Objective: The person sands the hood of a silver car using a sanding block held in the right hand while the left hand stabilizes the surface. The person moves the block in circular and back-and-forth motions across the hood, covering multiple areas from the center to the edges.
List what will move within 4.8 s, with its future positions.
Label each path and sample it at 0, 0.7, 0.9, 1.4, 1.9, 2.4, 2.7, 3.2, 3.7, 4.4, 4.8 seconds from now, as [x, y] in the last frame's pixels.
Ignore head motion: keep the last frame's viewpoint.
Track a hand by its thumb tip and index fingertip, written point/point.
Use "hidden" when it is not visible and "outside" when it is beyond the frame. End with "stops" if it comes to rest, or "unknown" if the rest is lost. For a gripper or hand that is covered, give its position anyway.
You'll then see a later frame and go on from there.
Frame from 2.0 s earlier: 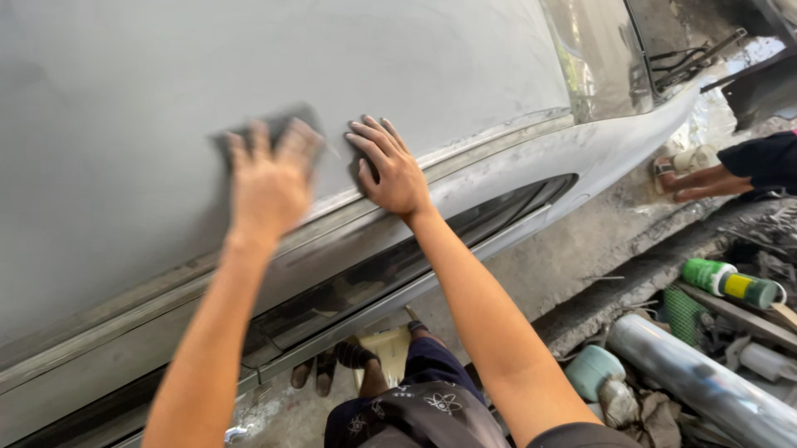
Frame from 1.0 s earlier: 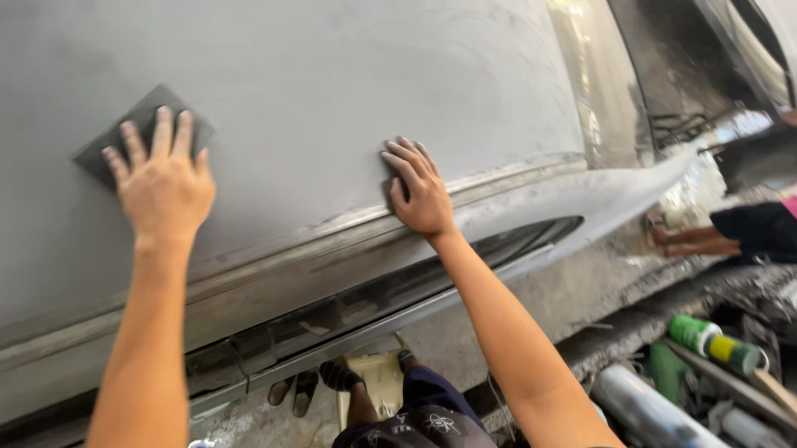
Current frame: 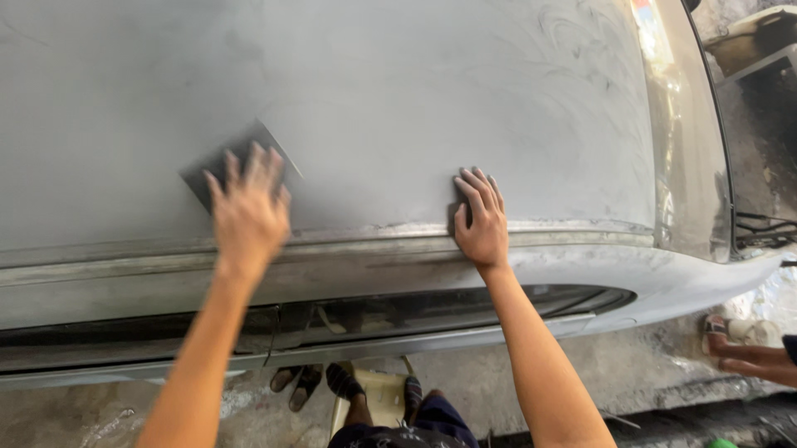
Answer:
dark gray sandpaper sheet: [240, 174] [364, 154] [169, 137] [258, 129] [270, 145] [278, 147] [334, 94] [320, 87] [308, 71] [326, 141] [199, 96]
left hand: [290, 186]/[277, 147] [389, 179]/[404, 154] [213, 138]/[196, 103] [305, 146]/[302, 110] [317, 159]/[304, 124] [320, 169]/[316, 130] [370, 122]/[374, 93] [363, 112]/[360, 81] [347, 99]/[344, 70] [367, 173]/[364, 140] [246, 95]/[228, 69]

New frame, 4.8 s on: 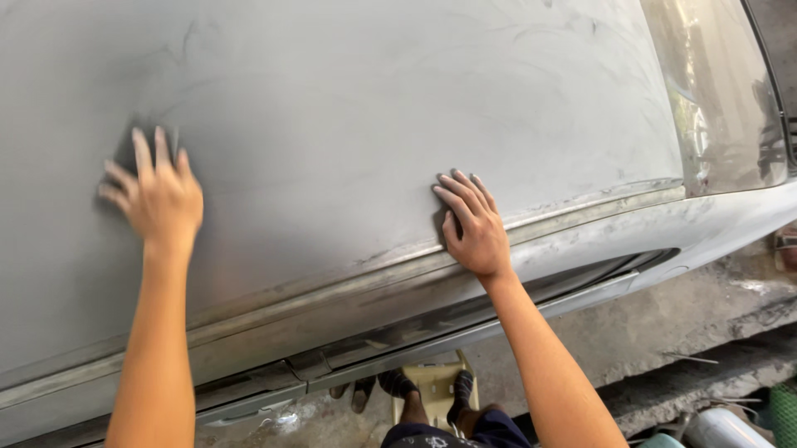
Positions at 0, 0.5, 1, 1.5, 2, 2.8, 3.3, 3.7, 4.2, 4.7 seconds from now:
dark gray sandpaper sheet: [143, 168] [163, 137] [155, 129] [226, 149] [198, 145] [391, 187] [335, 274] [446, 266] [520, 263] [534, 270]
left hand: [190, 153]/[166, 131] [223, 124]/[207, 100] [207, 125]/[198, 102] [275, 137]/[258, 111] [254, 146]/[241, 117] [404, 196]/[419, 167] [326, 287]/[300, 278] [437, 284]/[402, 271] [521, 280]/[484, 233] [512, 259]/[512, 235]
right hand: [452, 211]/[440, 187] [450, 211]/[438, 186] [450, 212]/[438, 188] [444, 214]/[430, 191] [444, 214]/[433, 196] [440, 211]/[434, 185] [439, 206]/[429, 184] [496, 274]/[478, 250] [540, 294]/[543, 256] [557, 324]/[525, 270]

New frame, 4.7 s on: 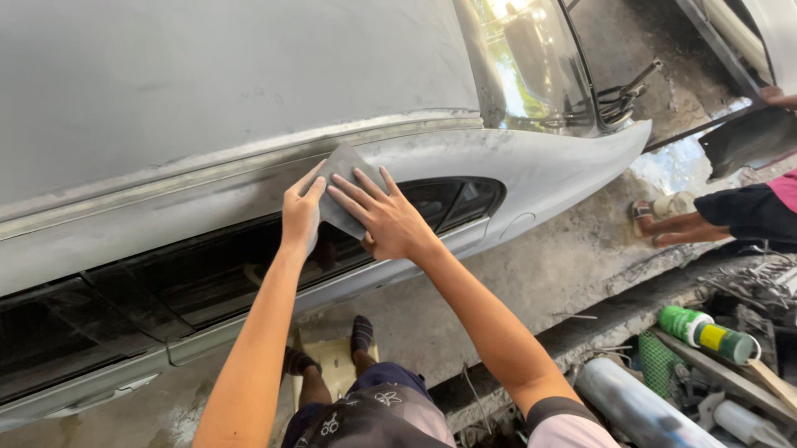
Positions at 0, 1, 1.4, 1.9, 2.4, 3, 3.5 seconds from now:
dark gray sandpaper sheet: [347, 190] [457, 121] [457, 110] [453, 111] stops
left hand: [324, 179]/[330, 163] [375, 175]/[388, 151] [380, 190]/[394, 157] stops
right hand: [375, 240]/[334, 186] [476, 132]/[455, 114] [468, 107]/[462, 96] [453, 114]/[452, 79] [450, 139]/[450, 85] [436, 143]/[469, 77] [448, 142]/[451, 131]

